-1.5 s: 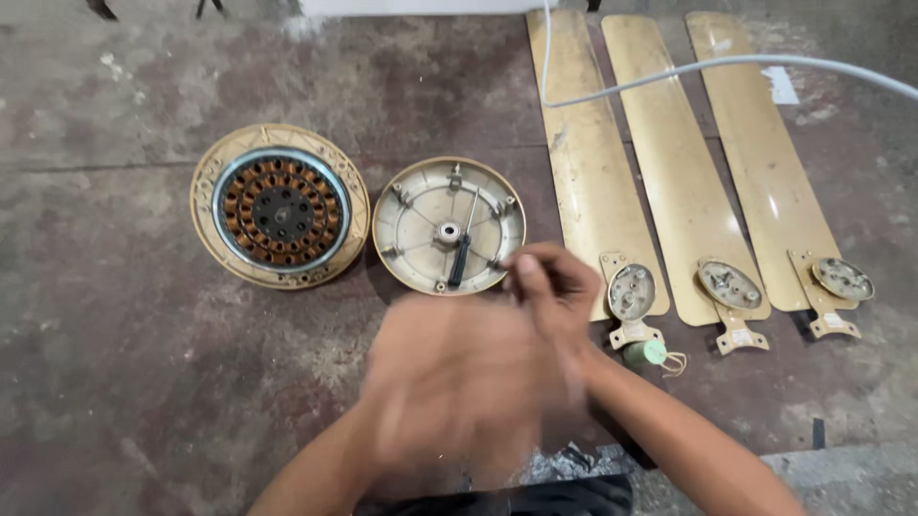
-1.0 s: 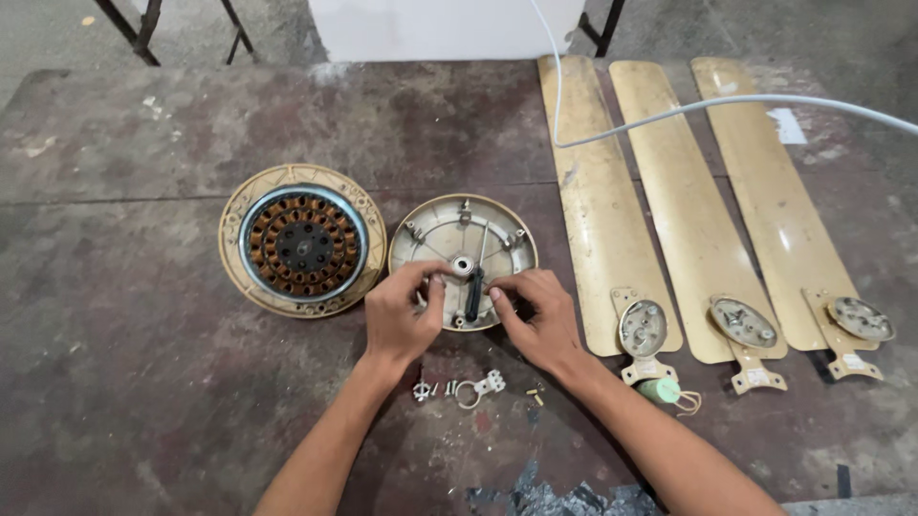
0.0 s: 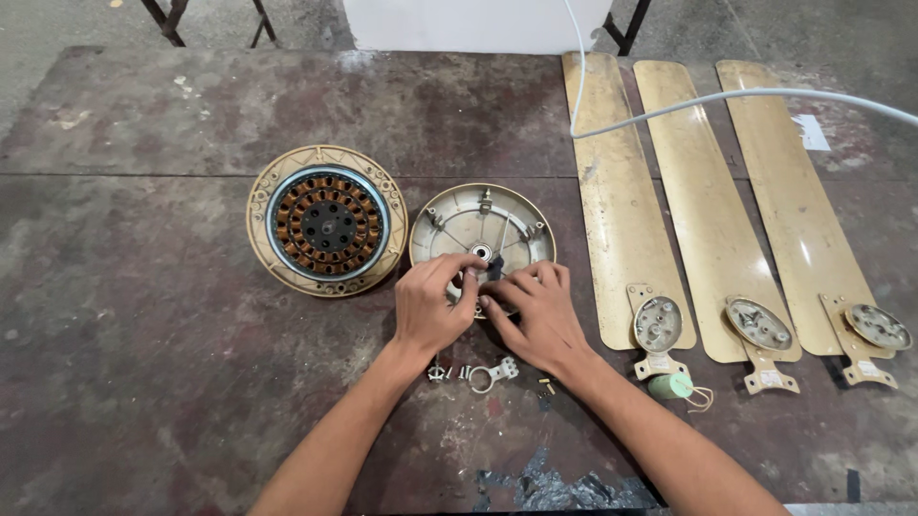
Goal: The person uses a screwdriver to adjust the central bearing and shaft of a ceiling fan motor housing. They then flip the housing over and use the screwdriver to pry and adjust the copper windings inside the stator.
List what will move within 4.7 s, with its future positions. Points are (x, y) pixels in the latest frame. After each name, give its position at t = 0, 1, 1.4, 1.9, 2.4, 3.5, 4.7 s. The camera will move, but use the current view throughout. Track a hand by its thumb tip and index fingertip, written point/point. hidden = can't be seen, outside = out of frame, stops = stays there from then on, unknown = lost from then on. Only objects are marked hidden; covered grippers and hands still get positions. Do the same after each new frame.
black-handled screwdriver: (498, 264) (535, 275) (544, 271) (545, 266) (537, 255) (555, 223) (549, 223)
round fan housing cover with central bearing: (482, 252) (480, 252) (484, 254) (492, 246) (505, 222) (501, 198) (492, 210)
left hand: (472, 271)/(479, 263) (462, 274)/(441, 226) (457, 275)/(425, 220) (457, 266)/(428, 211) (470, 245)/(451, 207) (470, 238)/(449, 203) (462, 247)/(440, 211)
right hand: (486, 304)/(489, 287) (519, 274)/(515, 258) (527, 272)/(538, 265) (541, 264)/(531, 248) (526, 270)/(529, 258) (550, 255)/(554, 248) (539, 248)/(548, 243)

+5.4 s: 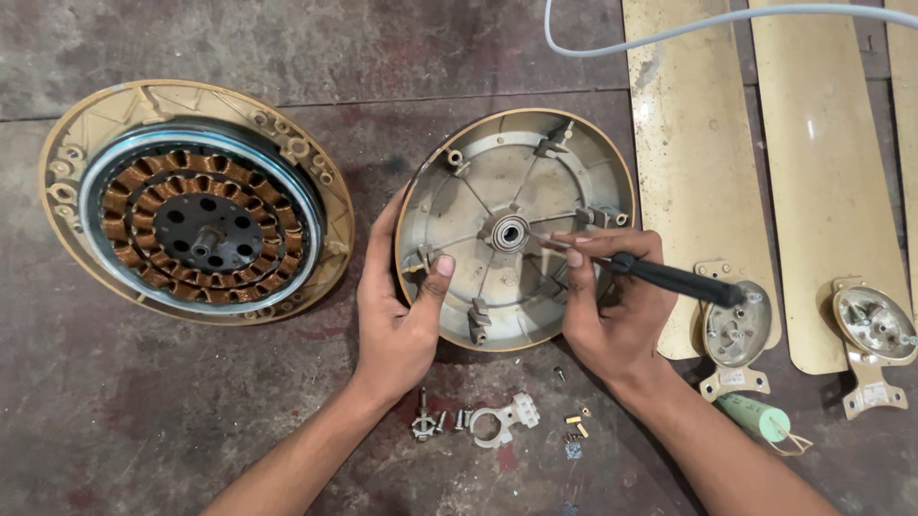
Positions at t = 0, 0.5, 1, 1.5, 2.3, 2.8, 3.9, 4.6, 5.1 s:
black-handled screwdriver: (630, 265) (618, 267) (603, 276) (600, 278) (590, 282) (600, 285) (591, 290) stops
right hand: (574, 250)/(590, 245) (560, 260)/(578, 252) (549, 269)/(564, 262) (556, 265)/(565, 258) (546, 259)/(563, 253) (549, 260)/(573, 257) (540, 266)/(563, 264) (536, 272)/(554, 269) (538, 272)/(553, 266)

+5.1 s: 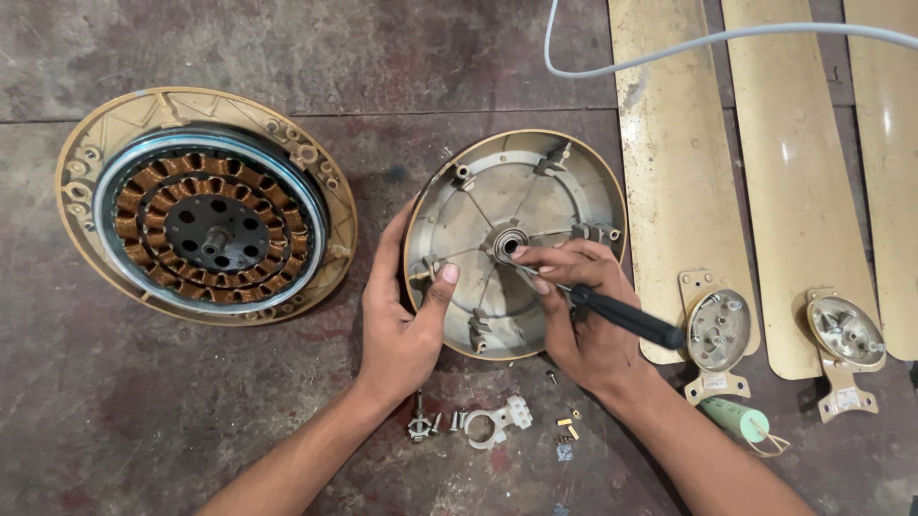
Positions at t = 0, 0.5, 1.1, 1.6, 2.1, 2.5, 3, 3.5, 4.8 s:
black-handled screwdriver: (587, 297) (588, 296) (596, 291) (589, 291) (605, 289) (605, 284) (615, 282) (608, 278) (610, 274)
right hand: (539, 278)/(555, 272) (535, 280)/(551, 275) (540, 273)/(563, 273) (538, 274)/(563, 274) (558, 275)/(589, 267) (560, 275)/(590, 264) (567, 272)/(596, 263) (567, 264)/(587, 254) (562, 258)/(583, 255)

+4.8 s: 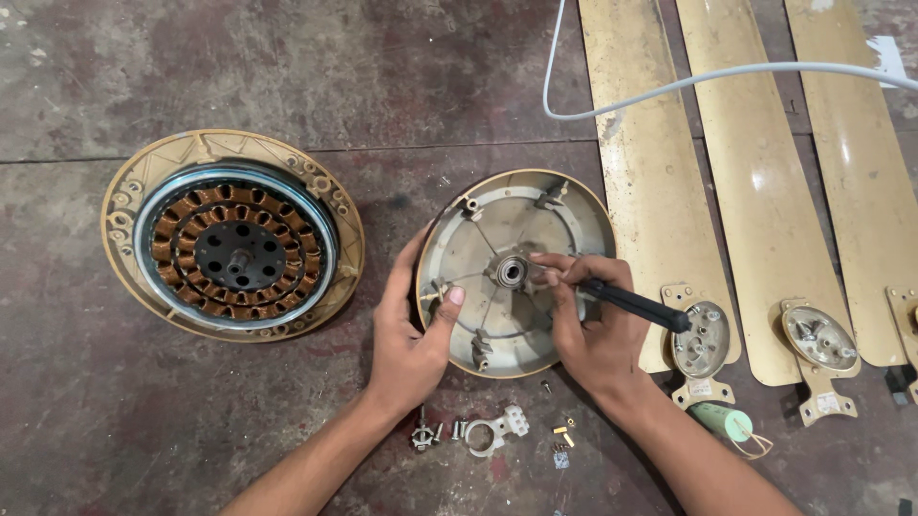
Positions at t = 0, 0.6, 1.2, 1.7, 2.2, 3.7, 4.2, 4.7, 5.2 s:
black-handled screwdriver: (598, 288) (595, 290) (587, 287) (588, 302) (596, 299) (596, 326) (577, 329) (578, 327) (575, 346)
right hand: (555, 275)/(573, 271) (557, 279)/(573, 271) (545, 285)/(566, 275) (535, 285)/(562, 290) (548, 270)/(578, 280) (559, 296)/(599, 295) (543, 292)/(574, 287) (534, 293)/(565, 288) (533, 310)/(567, 302)

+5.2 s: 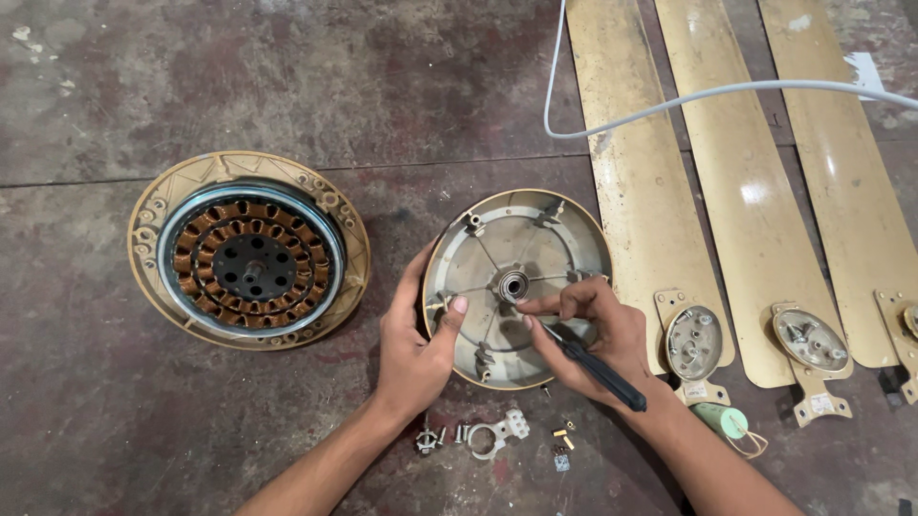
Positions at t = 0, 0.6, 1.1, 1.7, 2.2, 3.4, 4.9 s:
black-handled screwdriver: (572, 350) (581, 331) (585, 331) (575, 355) (589, 338) (571, 353) (581, 344)
right hand: (531, 317)/(563, 308) (537, 300)/(562, 292) (541, 295)/(574, 293) (533, 321)/(555, 307) (548, 304)/(571, 294) (527, 314)/(548, 306) (540, 302)/(566, 294)

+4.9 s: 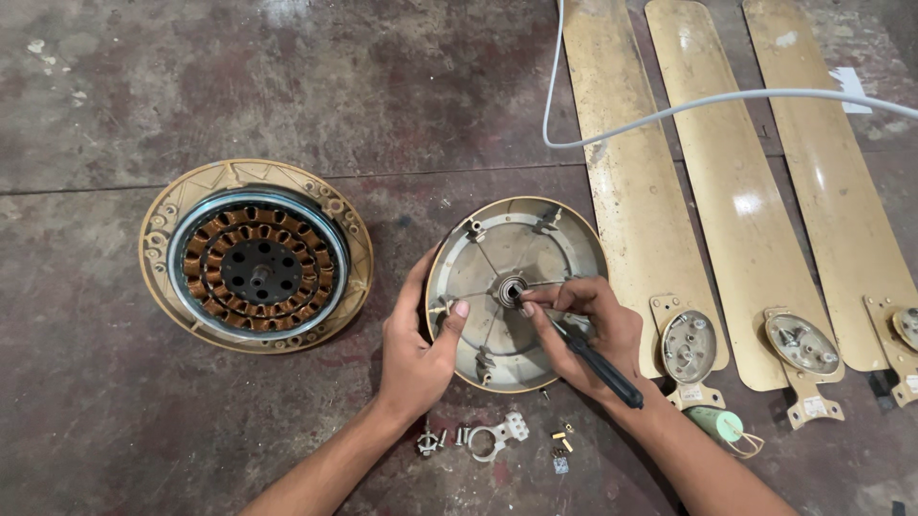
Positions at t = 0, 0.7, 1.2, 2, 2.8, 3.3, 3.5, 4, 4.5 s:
right hand: (537, 304)/(562, 297) (532, 316)/(558, 317) (531, 301)/(557, 301) (536, 301)/(567, 301) (527, 311)/(562, 313) (534, 302)/(569, 303) (533, 301)/(566, 303) (528, 312)/(561, 316) (537, 297)/(569, 302)

